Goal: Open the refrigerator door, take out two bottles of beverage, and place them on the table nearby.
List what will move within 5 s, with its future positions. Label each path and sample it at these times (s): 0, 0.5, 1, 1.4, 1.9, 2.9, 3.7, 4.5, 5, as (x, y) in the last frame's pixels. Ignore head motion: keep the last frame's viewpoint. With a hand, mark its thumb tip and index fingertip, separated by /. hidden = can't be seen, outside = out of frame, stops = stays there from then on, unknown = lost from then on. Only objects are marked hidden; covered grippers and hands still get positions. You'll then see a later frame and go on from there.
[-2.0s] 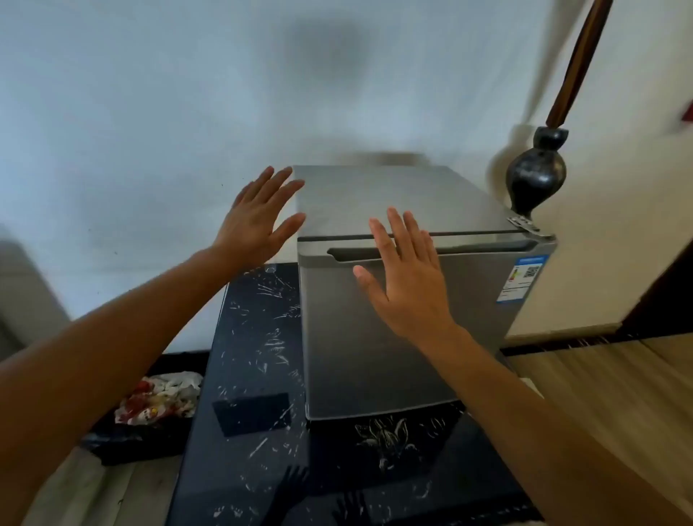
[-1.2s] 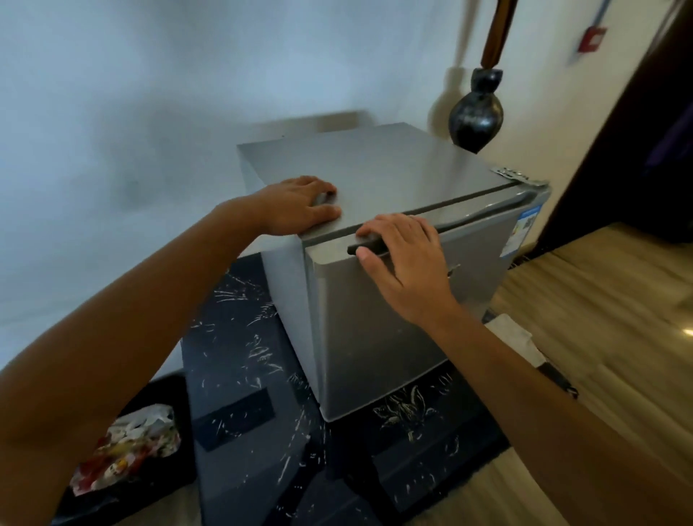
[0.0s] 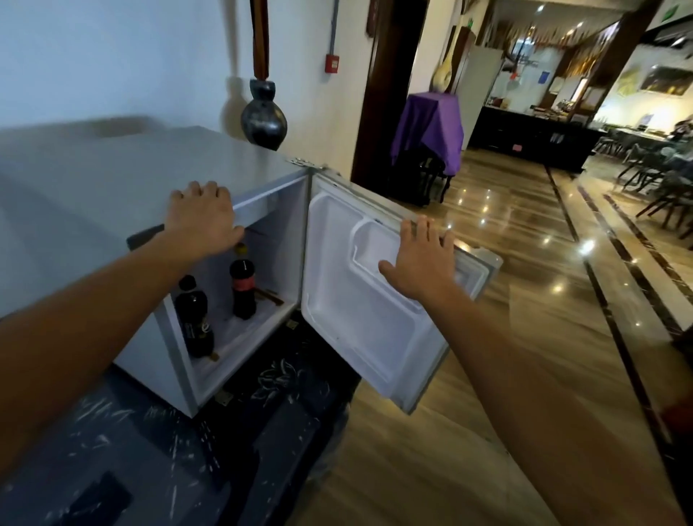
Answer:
gray mini refrigerator door: (381, 287) (392, 269) (374, 264) stops
cola bottle with black cap: (194, 319) (194, 319) (194, 319) (194, 319) (194, 319) (223, 319) (248, 472) (55, 505) (58, 504)
cola bottle with yellow cap: (243, 282) (243, 282) (243, 282) (243, 282) (243, 282) (260, 282) (321, 375) (144, 435) (120, 440)
left hand: (240, 229)/(216, 200) (253, 237)/(221, 207) (266, 241)/(261, 217) (256, 333)/(230, 311) (219, 304)/(171, 288) (241, 309)/(205, 299) (285, 439)/(215, 449) (87, 486)/(4, 494) (81, 487)/(13, 489)
right hand: (381, 261)/(409, 219) (410, 240)/(431, 202) (412, 238)/(417, 207) (328, 294)/(316, 267) (245, 272)/(250, 244) (255, 286)/(258, 261) (332, 392)/(311, 349) (133, 457)/(129, 415) (104, 459)/(101, 420)

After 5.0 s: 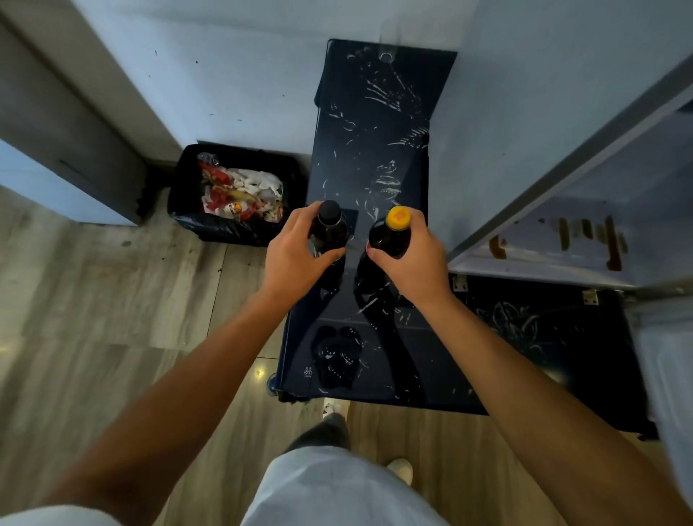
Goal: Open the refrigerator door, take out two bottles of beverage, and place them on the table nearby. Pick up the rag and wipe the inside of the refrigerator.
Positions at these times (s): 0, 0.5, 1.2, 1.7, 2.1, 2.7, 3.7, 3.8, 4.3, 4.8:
left hand: (345, 251)/(322, 207) (341, 255)/(321, 209) (379, 430)/(378, 434) outside outside outside outside outside outside outside
right hand: (369, 249)/(392, 217) (369, 252)/(390, 220) (459, 457)/(457, 466) outside outside outside outside outside outside outside

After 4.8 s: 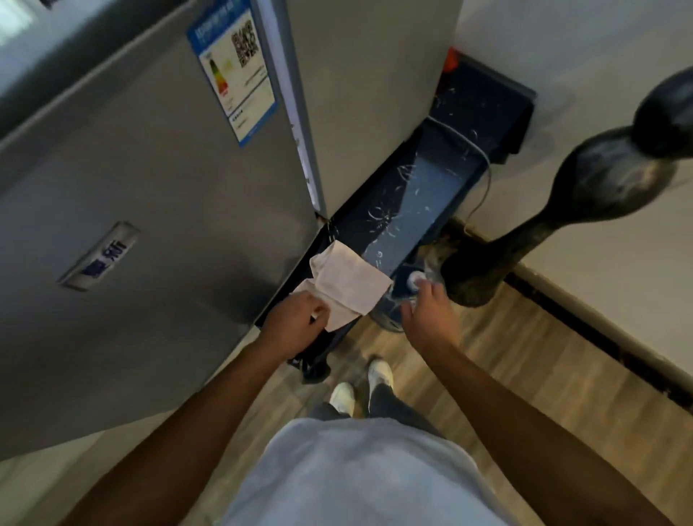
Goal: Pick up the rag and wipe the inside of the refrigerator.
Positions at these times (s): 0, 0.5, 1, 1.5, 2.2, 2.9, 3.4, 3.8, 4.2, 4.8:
off-white rag: (342, 284) (350, 290) (345, 290) (249, 368) outside hidden outside outside outside outside
left hand: (326, 314)/(322, 315) (342, 271)/(348, 244) (325, 287)/(317, 285) (205, 384)/(195, 369) unknown
right hand: (405, 300)/(418, 285) (379, 284)/(382, 270) (371, 269)/(369, 264) (299, 322)/(283, 314) unknown

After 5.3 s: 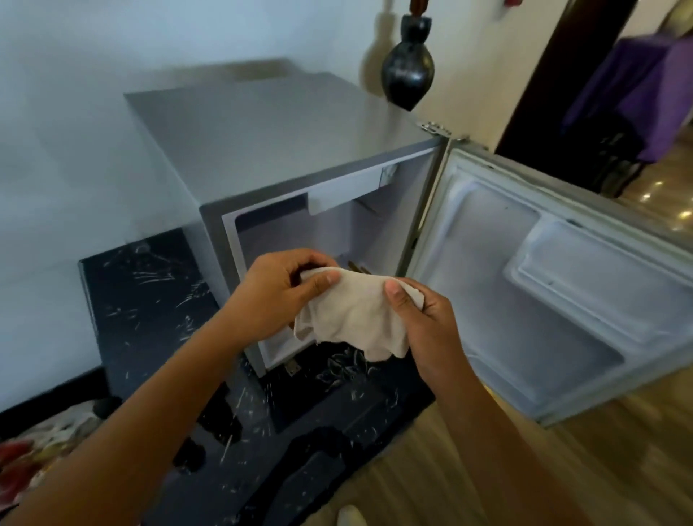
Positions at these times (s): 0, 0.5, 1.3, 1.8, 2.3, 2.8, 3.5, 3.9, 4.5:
off-white rag: (355, 311) (366, 284) (334, 291) (328, 282) (345, 274) (324, 307) (298, 303) (318, 314) (307, 319)
left hand: (336, 275)/(342, 266) (312, 159)/(314, 139) stops
right hand: (390, 282)/(377, 283) (366, 267)/(367, 274) (324, 304)/(338, 297) (309, 301)/(316, 288) (324, 279)/(340, 275) (316, 318)/(321, 299) (270, 311)/(272, 293) (303, 329)/(301, 311) (283, 335)/(273, 319)

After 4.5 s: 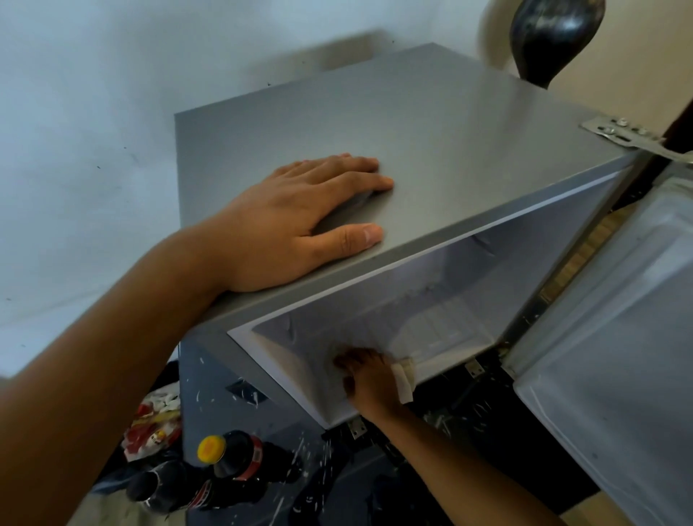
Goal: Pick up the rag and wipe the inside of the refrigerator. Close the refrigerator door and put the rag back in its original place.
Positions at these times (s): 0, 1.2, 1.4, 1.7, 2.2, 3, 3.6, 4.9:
gray mini refrigerator door: (619, 352) (619, 352) (619, 352) (619, 352) (619, 352) (619, 352) (619, 352) (637, 503)
off-white rag: (379, 374) (384, 321) (430, 306) (415, 312) (370, 379) outside hidden hidden
left hand: (378, 224)/(394, 172) (378, 223)/(393, 171) (378, 223)/(393, 171) (379, 222)/(392, 173) (376, 226)/(393, 173) outside/(334, 401) unknown
right hand: (348, 391)/(338, 367) (371, 342)/(370, 325) (413, 314)/(423, 304) (391, 317)/(400, 309) (346, 390)/(339, 385) (478, 515)/(410, 388) unknown

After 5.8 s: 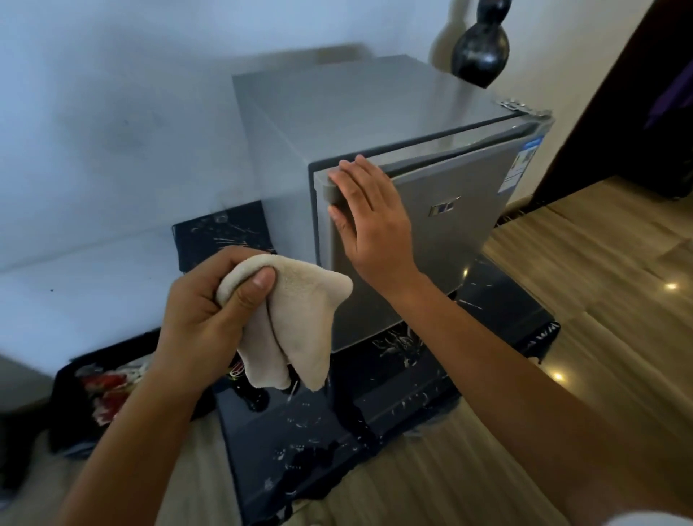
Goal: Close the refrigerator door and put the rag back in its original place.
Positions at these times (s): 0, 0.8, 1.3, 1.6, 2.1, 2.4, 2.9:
gray mini refrigerator door: (424, 233) (390, 230) stops
off-white rag: (290, 314) (549, 383) (629, 343) (578, 290) (546, 293) (521, 301) (507, 308)
left hand: (269, 269)/(281, 265) (555, 339)/(565, 329) (602, 328)/(607, 306) (557, 281)/(565, 276) (527, 285)/(525, 290) (502, 291)/(497, 296) (511, 321)/(482, 307)
right hand: (338, 202)/(343, 170) (563, 369)/(559, 354) (659, 313)/(656, 313) (603, 277)/(602, 273) (556, 273)/(558, 269) (521, 281)/(522, 281) (520, 300)/(505, 284)

